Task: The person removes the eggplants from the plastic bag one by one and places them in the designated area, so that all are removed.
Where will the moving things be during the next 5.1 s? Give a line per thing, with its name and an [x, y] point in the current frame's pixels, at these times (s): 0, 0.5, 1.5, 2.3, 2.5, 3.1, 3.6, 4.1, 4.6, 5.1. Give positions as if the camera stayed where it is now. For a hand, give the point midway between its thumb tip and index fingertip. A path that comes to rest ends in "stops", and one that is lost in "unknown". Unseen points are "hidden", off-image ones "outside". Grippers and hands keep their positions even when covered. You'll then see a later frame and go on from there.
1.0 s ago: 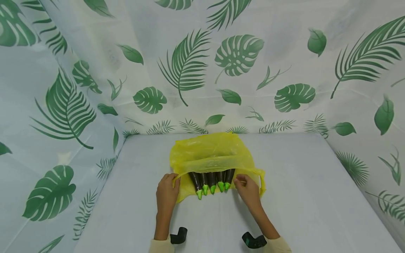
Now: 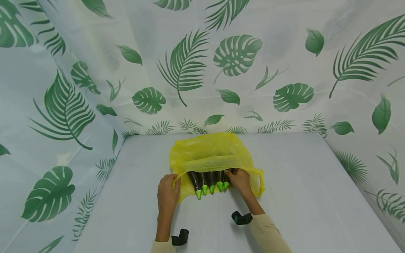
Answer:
dark purple eggplant: [228, 176] [228, 177] [232, 180] [226, 200] [228, 193] [263, 163] [279, 169] [277, 174] [274, 174] [274, 175]
right hand: [235, 173] [235, 174] [239, 178] [233, 197] [236, 191] [271, 163] [286, 168] [285, 173] stops

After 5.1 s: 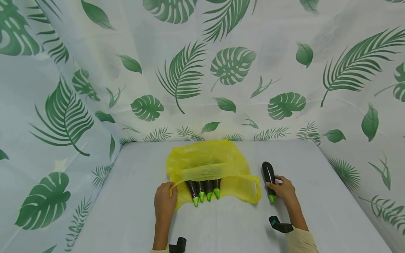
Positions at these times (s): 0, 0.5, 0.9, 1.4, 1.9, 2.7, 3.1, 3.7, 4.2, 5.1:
right hand: [278, 180] [277, 179] [277, 179] [277, 180] [277, 180] [277, 180] [282, 170] [252, 180] [229, 186] [226, 179]

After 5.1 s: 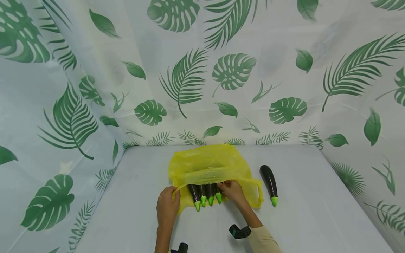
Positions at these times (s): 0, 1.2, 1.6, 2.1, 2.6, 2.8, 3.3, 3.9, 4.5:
dark purple eggplant: [218, 190] [220, 191] [224, 194] [225, 204] [222, 209] [228, 199] [268, 178] [285, 179] [283, 183]
right hand: [228, 183] [228, 186] [232, 192] [234, 206] [233, 211] [238, 200] [276, 180] [294, 180] [293, 185]

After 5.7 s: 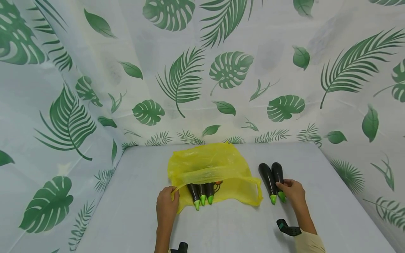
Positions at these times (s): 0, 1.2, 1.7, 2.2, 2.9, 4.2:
right hand: [288, 182] [287, 178] [259, 188] [230, 195] [225, 184] [217, 184]

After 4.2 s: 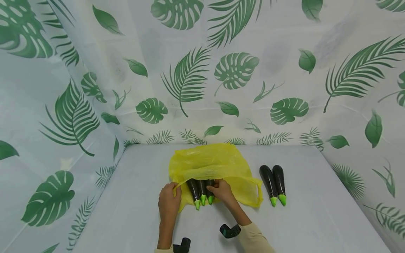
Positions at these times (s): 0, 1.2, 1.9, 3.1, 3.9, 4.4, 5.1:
dark purple eggplant: [210, 189] [212, 192] [214, 199] [211, 203] [214, 194] [247, 168] [290, 170]
right hand: [218, 184] [221, 188] [222, 197] [220, 208] [225, 196] [254, 173] [298, 175]

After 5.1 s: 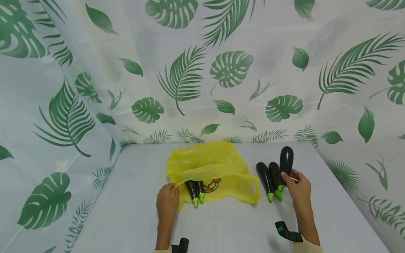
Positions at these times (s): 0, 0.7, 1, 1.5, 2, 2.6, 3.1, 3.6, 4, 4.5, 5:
dark purple eggplant: [285, 167] [289, 176] [288, 178] stops
right hand: [293, 170] [297, 179] [296, 180] [295, 180] [294, 182] [299, 183] [301, 184] [309, 184] [242, 190] [217, 184] [212, 182]

